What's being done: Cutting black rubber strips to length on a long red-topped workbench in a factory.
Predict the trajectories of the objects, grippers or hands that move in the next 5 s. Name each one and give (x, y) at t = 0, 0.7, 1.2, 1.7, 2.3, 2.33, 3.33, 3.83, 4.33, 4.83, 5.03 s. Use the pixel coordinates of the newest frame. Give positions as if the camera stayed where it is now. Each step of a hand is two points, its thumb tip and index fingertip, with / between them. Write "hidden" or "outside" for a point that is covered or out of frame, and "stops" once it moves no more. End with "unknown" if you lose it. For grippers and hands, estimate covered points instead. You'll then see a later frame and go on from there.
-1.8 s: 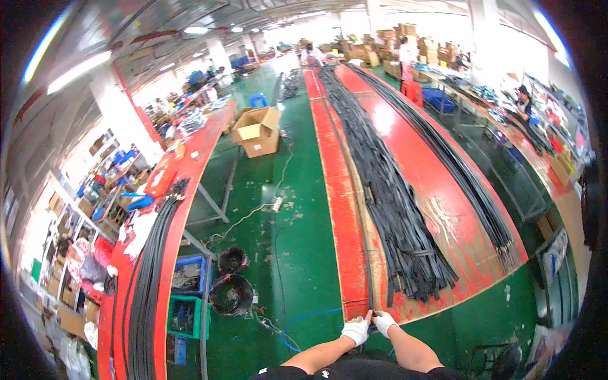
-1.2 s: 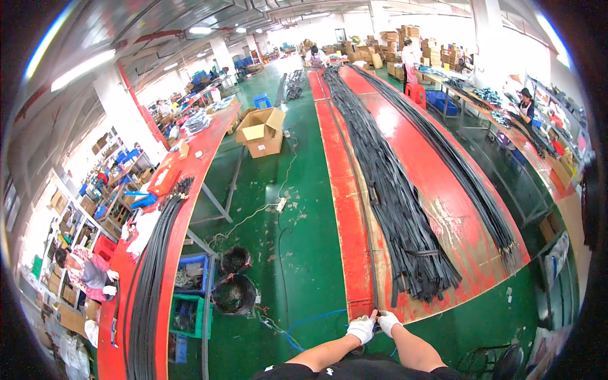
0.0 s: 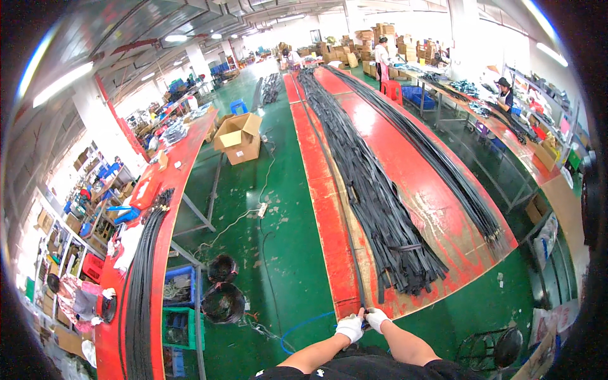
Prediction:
long black rubber sleeve strip: (340, 198) (340, 198) (340, 196) (340, 198) (340, 200) (340, 200) (341, 212) stops
right hand: (363, 314)/(363, 311) (362, 315)/(361, 312) (362, 315)/(360, 312) (361, 315)/(361, 312) (361, 316)/(360, 313) (361, 316)/(360, 313) (361, 318)/(363, 321) (364, 343)/(365, 345) (366, 329)/(361, 331) (368, 353)/(365, 357) (367, 351)/(363, 355)

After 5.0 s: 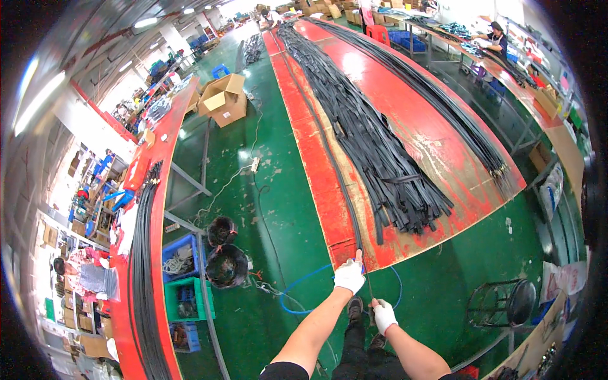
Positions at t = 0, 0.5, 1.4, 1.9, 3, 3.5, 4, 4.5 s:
right hand: (373, 300)/(370, 304) (370, 290)/(368, 291) (372, 286)/(371, 288) (370, 289)/(368, 292) (372, 291)/(371, 293) (372, 285)/(368, 288) stops

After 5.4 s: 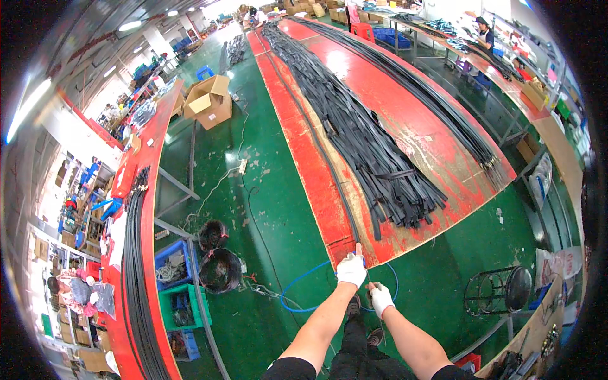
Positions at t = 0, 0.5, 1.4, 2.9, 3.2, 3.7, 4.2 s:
long black rubber sleeve strip: (321, 147) (318, 142) (316, 137) (333, 164) (334, 163) (335, 162) (324, 156)
thin pull cord: (369, 278) (368, 280) (368, 275) (366, 272) (373, 295) (371, 329) (381, 308)
right hand: (369, 284)/(365, 288) (369, 285)/(367, 287) (367, 275)/(367, 277) (370, 282)/(365, 284) (380, 323)/(376, 324) outside (376, 275)/(368, 281)

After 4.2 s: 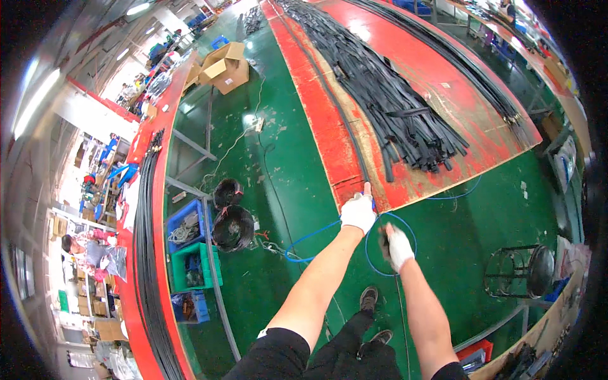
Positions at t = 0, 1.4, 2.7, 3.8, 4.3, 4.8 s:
long black rubber sleeve strip: (329, 90) (327, 92) (336, 109) (342, 113) (334, 102) (342, 121)
thin pull cord: (392, 266) (390, 260) (388, 293) (387, 299) (380, 225) (390, 262)
right hand: (387, 224)/(380, 233) (395, 262)/(387, 265) (404, 365)/(402, 370) outside (381, 227)/(377, 235) (399, 299)/(394, 306)

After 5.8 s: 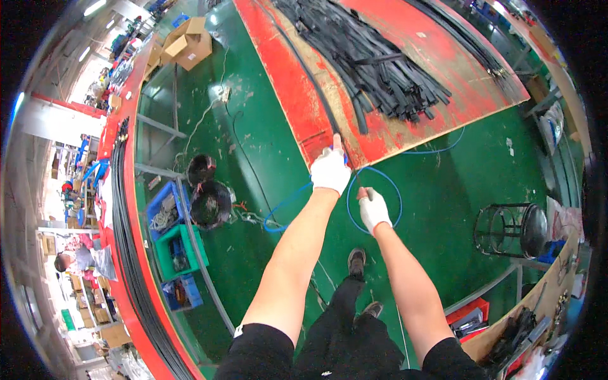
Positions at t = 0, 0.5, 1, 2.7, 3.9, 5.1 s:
long black rubber sleeve strip: (305, 68) (316, 80) (323, 79) (319, 88) (318, 92) (320, 99)
blue air blow gun with hose: (345, 158) (357, 174) (369, 188) (344, 191) (342, 185) (339, 189)
thin pull cord: (361, 188) (374, 224) (389, 258) (370, 249) (365, 221) (367, 221)
left hand: (342, 166)/(333, 137) (352, 178)/(343, 153) (362, 194)/(361, 164) (341, 198)/(337, 165) stops
right hand: (361, 189)/(360, 196) (384, 249)/(378, 261) (406, 320)/(404, 323) (384, 292)/(381, 297) (371, 229)/(369, 233) (374, 230)/(370, 235)

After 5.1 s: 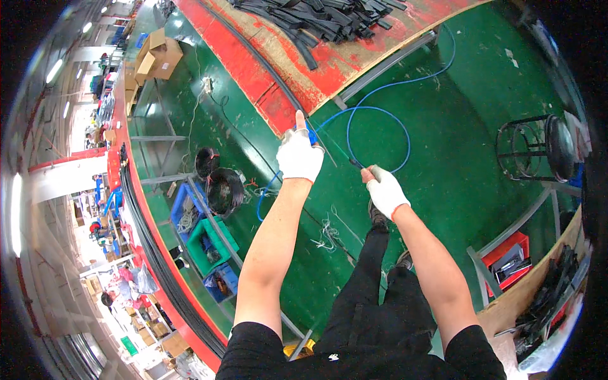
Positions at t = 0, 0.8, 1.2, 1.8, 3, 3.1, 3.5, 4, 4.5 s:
long black rubber sleeve strip: (256, 55) (261, 57) (263, 62) (269, 67) (276, 74) (276, 75) (275, 77) (275, 77) (280, 83)
thin pull cord: (355, 163) (364, 181) (365, 164) (344, 150) (326, 131) (324, 132) (363, 168) (349, 182) (403, 214)
right hand: (364, 171)/(365, 178) (372, 189)/(372, 195) (370, 163)/(368, 169) (318, 125)/(320, 133) (323, 127)/(326, 123) (325, 132)/(325, 127) (368, 155)/(368, 151) (334, 162)/(339, 166) (371, 169)/(371, 171)

